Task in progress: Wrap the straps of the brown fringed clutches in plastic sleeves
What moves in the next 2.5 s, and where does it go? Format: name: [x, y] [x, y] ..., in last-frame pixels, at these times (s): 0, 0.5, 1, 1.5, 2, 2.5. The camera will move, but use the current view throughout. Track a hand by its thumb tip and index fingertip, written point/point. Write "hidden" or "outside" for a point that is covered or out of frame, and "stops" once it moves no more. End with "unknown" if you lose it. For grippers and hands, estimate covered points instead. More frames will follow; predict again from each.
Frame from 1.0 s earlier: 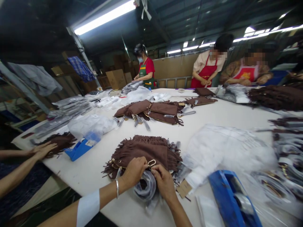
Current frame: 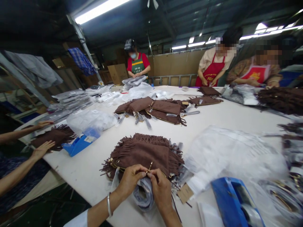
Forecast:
coiled strap wrapped in plastic: [143, 193] [141, 194] [148, 197] stops
left hand: [145, 174]/[148, 173] [146, 174]/[145, 174] [151, 169]/[152, 172] [153, 172]/[154, 173] [152, 175]/[155, 176] [152, 174]/[155, 177]
right hand: [152, 175]/[150, 176] [151, 177]/[149, 178] [162, 175]/[161, 175] [160, 174]/[160, 173] [156, 176]/[158, 179] [157, 177]/[158, 180]

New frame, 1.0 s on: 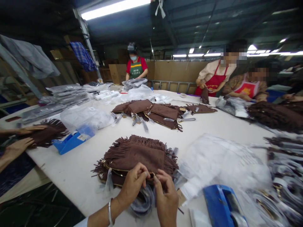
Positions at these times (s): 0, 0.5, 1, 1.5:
right hand: [157, 179]/[156, 178] [156, 178]/[155, 177] [151, 180]/[153, 182] [153, 180]/[153, 184]

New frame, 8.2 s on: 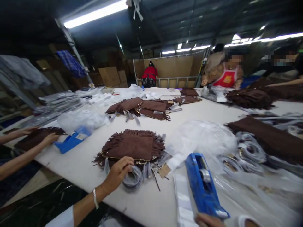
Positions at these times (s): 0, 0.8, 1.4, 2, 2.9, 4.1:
coiled strap wrapped in plastic: [133, 177] [113, 162] [122, 164] [117, 159] hidden hidden
brown fringed clutch: [131, 147] [122, 143] [121, 145] [121, 144] stops
left hand: [130, 164]/[133, 165] [120, 144]/[120, 146] [118, 156]/[121, 149] [117, 143]/[118, 143] [106, 148]/[110, 143] [100, 150]/[100, 154]
right hand: [175, 199]/[173, 192] [117, 175]/[118, 170] [127, 168]/[128, 169] [117, 163]/[119, 164] [125, 154]/[127, 151] [146, 158]/[146, 158]

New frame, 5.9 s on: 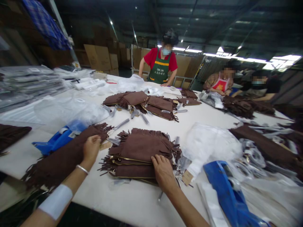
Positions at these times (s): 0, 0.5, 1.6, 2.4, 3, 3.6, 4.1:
brown fringed clutch: [66, 158] [73, 156] [73, 156] [73, 156] [73, 156] [73, 156] hidden
brown fringed clutch: [141, 148] [150, 149] [147, 147] [146, 148] [144, 146] [144, 143] [141, 144]
left hand: [102, 140]/[101, 137] [129, 158]/[130, 161] [163, 160]/[171, 160] [152, 157]/[152, 159] [152, 167]/[155, 163] [155, 157]/[158, 154] [162, 156]/[162, 151]
right hand: [157, 165]/[152, 157] [173, 167]/[173, 163] [138, 170]/[141, 168] [167, 160]/[167, 161] [164, 159]/[164, 160] [171, 156]/[165, 149] [168, 155]/[167, 150]

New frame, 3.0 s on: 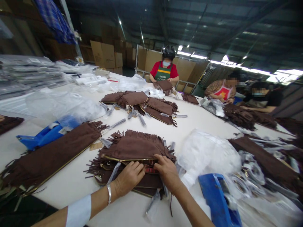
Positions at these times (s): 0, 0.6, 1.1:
left hand: [142, 174]/[146, 169] [146, 163]/[150, 160] [154, 162]/[155, 157]
right hand: [156, 166]/[155, 167] [164, 163]/[158, 155] [161, 162]/[159, 157]

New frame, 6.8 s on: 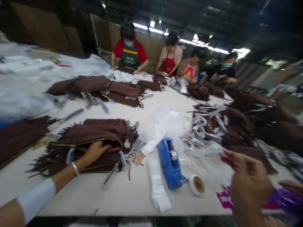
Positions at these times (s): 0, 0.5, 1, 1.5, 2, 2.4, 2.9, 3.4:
brown fringed clutch: [92, 136] [87, 135] [84, 136] [88, 136] [88, 133] [89, 132] [88, 132] [91, 133]
small clear plastic sleeve: hidden hidden [142, 148] [133, 145] [110, 139] hidden hidden hidden
left hand: [108, 146]/[109, 144] [105, 145]/[108, 144] [105, 145]/[108, 144] [103, 148]/[107, 142] [100, 147]/[106, 141] [101, 146]/[105, 141] [100, 148]/[107, 141] [100, 149]/[105, 148]
right hand: [233, 156]/[229, 151] [144, 175]/[139, 177] [143, 148]/[144, 150] [137, 146]/[137, 147] [114, 141]/[113, 142] [114, 144]/[112, 145] [111, 146]/[109, 147] [112, 146]/[109, 147]

